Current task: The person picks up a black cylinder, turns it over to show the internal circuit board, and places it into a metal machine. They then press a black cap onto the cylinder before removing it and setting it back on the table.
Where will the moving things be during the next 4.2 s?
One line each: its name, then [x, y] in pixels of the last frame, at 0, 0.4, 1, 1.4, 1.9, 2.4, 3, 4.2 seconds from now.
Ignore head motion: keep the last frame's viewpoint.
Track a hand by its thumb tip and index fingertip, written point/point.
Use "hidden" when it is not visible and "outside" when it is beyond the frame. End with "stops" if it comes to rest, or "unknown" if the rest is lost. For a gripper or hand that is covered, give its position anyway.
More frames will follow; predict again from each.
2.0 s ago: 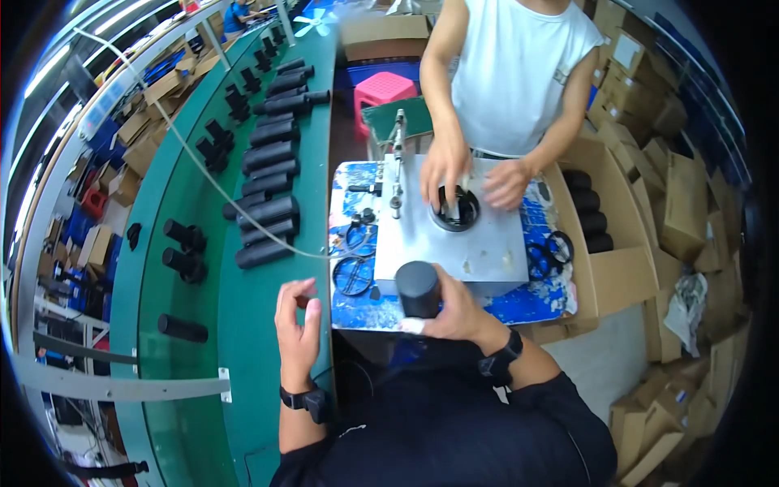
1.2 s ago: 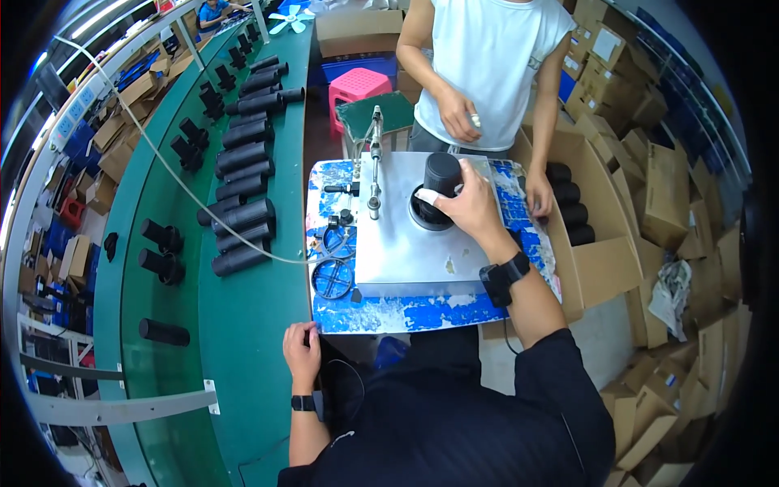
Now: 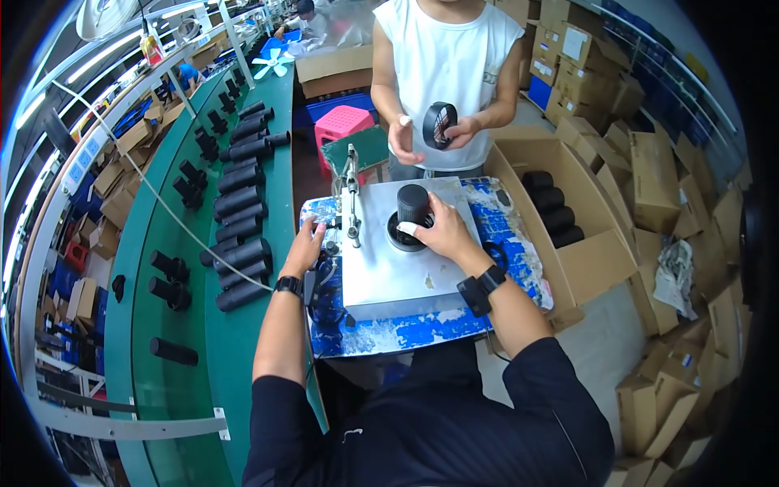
black cylinder: [413, 211] [444, 159] [296, 350] [159, 303] [168, 305] [166, 292] stops
black cylinder: [174, 352] [174, 352] [174, 352] [174, 352] [170, 344] [167, 338] [380, 314] [407, 209]
left hand: [322, 225]/[314, 215] [309, 333]/[295, 312] [339, 386]/[320, 380] [171, 301]/[146, 293] [170, 302]/[153, 293] [176, 328]/[160, 318] [300, 332]/[285, 312] [319, 362]/[320, 358]
right hand: [407, 225]/[419, 196] [433, 179]/[445, 144] [325, 364]/[312, 362] [371, 311]/[366, 297] [361, 323]/[359, 309] [361, 323]/[358, 308] [367, 345]/[376, 298] [393, 222]/[421, 188]

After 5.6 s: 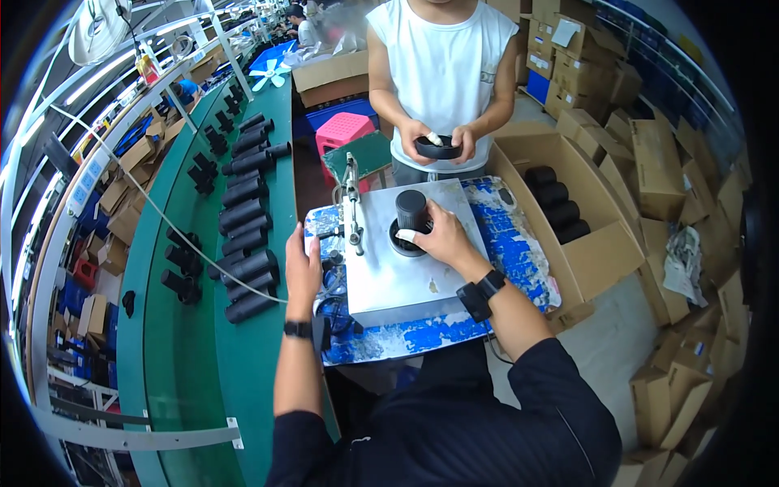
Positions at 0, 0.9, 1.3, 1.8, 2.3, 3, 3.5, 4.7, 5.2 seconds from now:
black cylinder: [411, 217] [316, 351] [171, 351] [170, 310] stops
black cylinder: [252, 306] [252, 306] [252, 306] [252, 306] [263, 318] [265, 343] [259, 318] [261, 305] [261, 305]
black cylinder: [175, 467] [175, 467] [175, 467] [175, 467] [175, 467] [340, 328] [355, 325] [391, 211] [399, 219]
left hand: [318, 243]/[307, 230] [353, 388]/[338, 383] [177, 339]/[158, 337] [236, 318]/[215, 298] [263, 346]/[235, 332] [349, 373]/[333, 356] [282, 306]/[257, 290] [316, 362]/[300, 347] [322, 359]/[308, 343]
right hand: [407, 233]/[417, 205] [337, 362]/[330, 360] [369, 324]/[361, 303] [372, 319]/[367, 306] [365, 331]/[357, 313] [380, 329]/[368, 324] [411, 325]/[387, 318] [399, 229]/[422, 197] [405, 235]/[416, 200]

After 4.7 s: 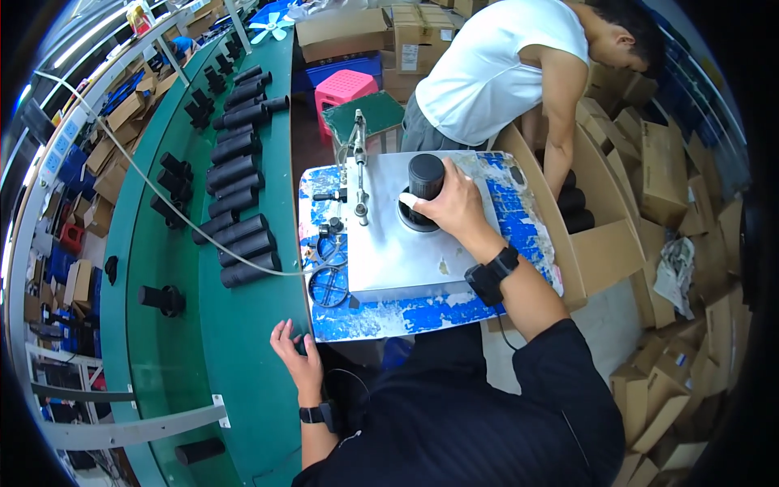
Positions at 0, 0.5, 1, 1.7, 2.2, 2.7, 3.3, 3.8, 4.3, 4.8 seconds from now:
black cylinder: [424, 184] [430, 192] [431, 188] [430, 189] [500, 117] [334, 354] [143, 340] [167, 285] stops
black cylinder: [200, 450] [200, 450] [200, 450] [200, 450] [200, 450] hidden hidden hidden [191, 370] [222, 386]
left hand: [307, 338]/[290, 321] [314, 335]/[300, 318] [315, 333]/[304, 316] [327, 198]/[323, 189] [323, 338]/[316, 319] [360, 382]/[365, 405] [159, 313]/[141, 311] [177, 392]/[171, 401] [191, 367]/[177, 347] [177, 382]/[181, 366]
right hand: [408, 198]/[437, 165] [416, 206]/[430, 167] [423, 206]/[427, 166] [416, 200]/[433, 169] [486, 152]/[504, 109] [358, 370]/[349, 373] [382, 292]/[378, 275] [378, 287]/[377, 274] [452, 318]/[461, 277] [416, 383]/[411, 330]

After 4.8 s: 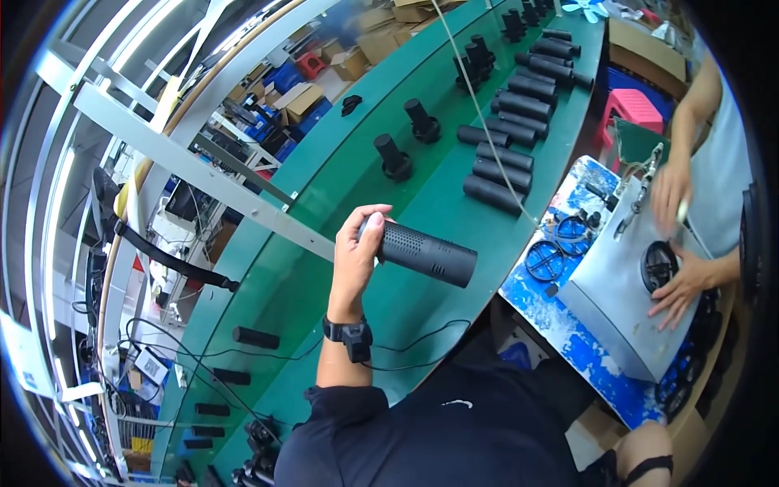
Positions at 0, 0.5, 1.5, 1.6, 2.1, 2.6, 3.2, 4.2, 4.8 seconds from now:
black cylinder: [422, 252] [418, 244] [624, 317] [619, 317] [686, 268] [673, 248] [674, 257] [727, 249] [544, 315]
left hand: [377, 216]/[389, 209] [378, 220]/[386, 204] [568, 347]/[586, 308] [567, 342]/[585, 301] [504, 285]/[509, 271] [495, 286]/[499, 276] [575, 204]/[578, 194] [535, 267]/[543, 237] [528, 353]/[533, 334]
right hand: [569, 388]/[607, 345] [549, 376]/[584, 324] [617, 315]/[632, 294] [614, 319]/[633, 300] [670, 270]/[696, 262] [651, 257]/[681, 241] [655, 262]/[683, 248] [708, 257]/[730, 238] [536, 338]/[546, 337]

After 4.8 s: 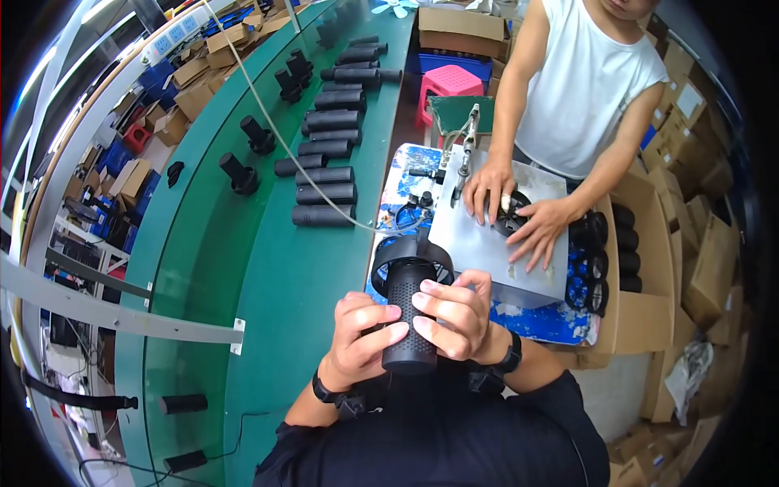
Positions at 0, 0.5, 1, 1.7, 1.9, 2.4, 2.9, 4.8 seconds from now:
black cylinder: [324, 215] [324, 215] [324, 215] [324, 215] [324, 215] [324, 215] [324, 215] [519, 198]
black cylinder: [410, 307] [411, 306] [432, 308] [313, 287] [303, 284] [207, 233] [211, 207] [211, 207]
left hand: [416, 344]/[407, 329] [418, 337]/[421, 325] [437, 353]/[456, 361] [329, 271]/[303, 251] [321, 272]/[295, 252] [212, 223]/[191, 217] [301, 233]/[297, 202] [349, 290]/[354, 282]
right hand: [414, 329]/[421, 325] [414, 324]/[421, 319] [448, 330]/[456, 335] [448, 263]/[451, 252] [449, 264]/[453, 255] [446, 262]/[451, 256] [442, 258]/[450, 254] [501, 203]/[527, 179]

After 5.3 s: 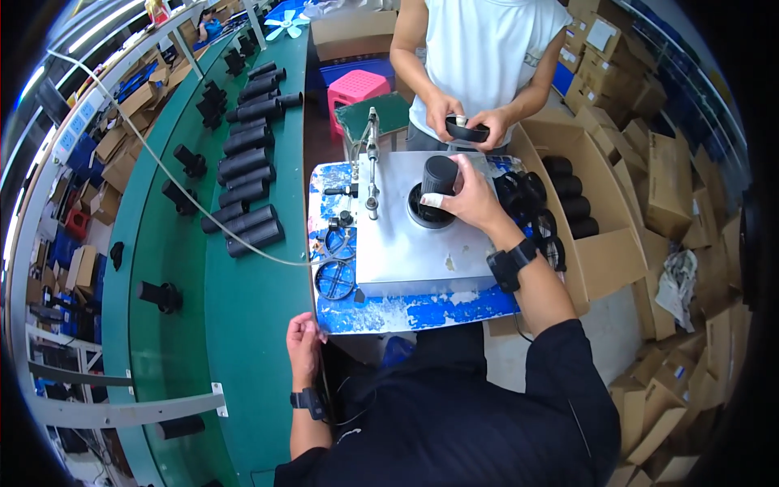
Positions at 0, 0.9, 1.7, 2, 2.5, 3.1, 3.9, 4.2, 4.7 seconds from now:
black cylinder: [437, 185] [433, 186] [336, 330] [230, 301] [167, 323] [161, 313] stops
black cylinder: [180, 427] [180, 427] hidden hidden hidden hidden [409, 295] [466, 174] [436, 184]
left hand: [307, 322]/[309, 313] [319, 206]/[306, 191] [350, 375]/[346, 377] [236, 313]/[202, 299] [163, 321]/[144, 317] [152, 364]/[147, 364] [307, 287]/[311, 276] [299, 327]/[301, 322] [296, 327]/[299, 323]
right hand: [425, 200]/[439, 170] [428, 198]/[443, 174] [341, 351]/[334, 365] [368, 297]/[358, 270] [384, 290]/[378, 273] [374, 288]/[370, 274] [397, 311]/[397, 278] [450, 186]/[464, 163] [420, 197]/[448, 164]

